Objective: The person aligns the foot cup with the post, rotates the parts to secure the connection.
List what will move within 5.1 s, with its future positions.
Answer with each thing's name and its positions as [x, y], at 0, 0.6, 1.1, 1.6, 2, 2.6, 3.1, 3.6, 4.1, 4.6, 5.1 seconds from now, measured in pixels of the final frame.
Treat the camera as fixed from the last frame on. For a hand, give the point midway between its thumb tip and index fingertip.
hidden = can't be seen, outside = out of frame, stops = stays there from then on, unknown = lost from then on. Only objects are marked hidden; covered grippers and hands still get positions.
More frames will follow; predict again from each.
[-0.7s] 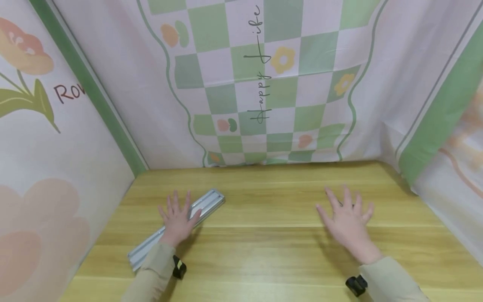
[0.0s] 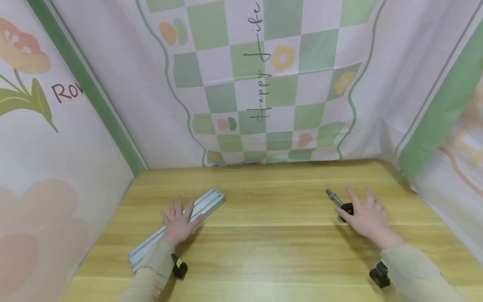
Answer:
silver aluminum profile post: [177, 229] [177, 229] [177, 229] [177, 229] [176, 228] [177, 229] [179, 224] [200, 198] [224, 198] [251, 198] [257, 199]
black foot cup with threaded stem: [343, 209] [342, 209] [340, 202] [338, 205] [329, 208] [322, 218] [322, 213] [318, 212] [312, 215] [312, 211] [321, 189]
right hand: [350, 195] [348, 204] [350, 199] [355, 196] [348, 198] [334, 206] [337, 204] [336, 203] [334, 203] [336, 201] [343, 182]

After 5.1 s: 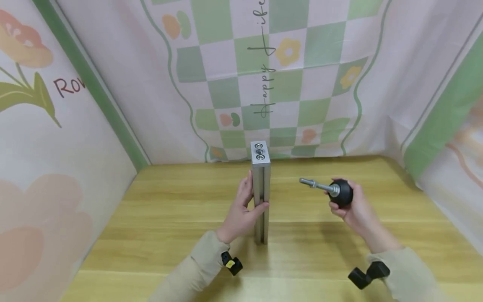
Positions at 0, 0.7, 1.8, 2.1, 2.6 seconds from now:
black foot cup with threaded stem: [334, 190] [321, 135] [291, 115] [287, 114] [269, 117]
right hand: [347, 180] [337, 115] [299, 92] [289, 94] [267, 102]

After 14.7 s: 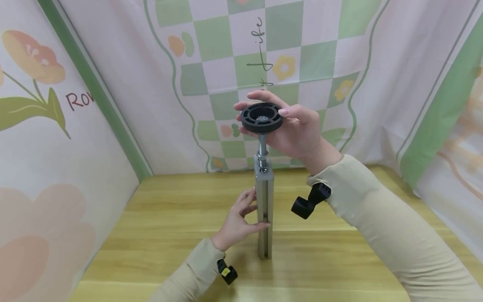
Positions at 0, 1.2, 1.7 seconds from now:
right hand: [273, 106] [278, 116] [275, 121]

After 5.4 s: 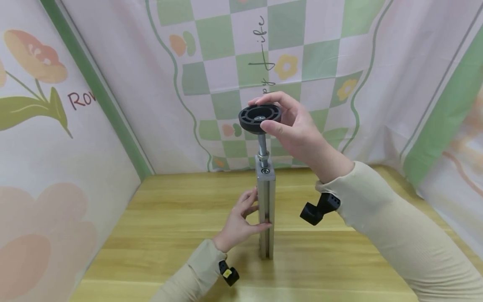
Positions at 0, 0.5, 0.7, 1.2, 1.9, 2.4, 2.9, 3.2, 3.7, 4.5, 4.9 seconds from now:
right hand: [271, 114] [266, 117] [266, 118] [268, 118] [281, 101] [279, 109] [278, 112] [278, 113] [278, 121] [273, 125] [269, 123]

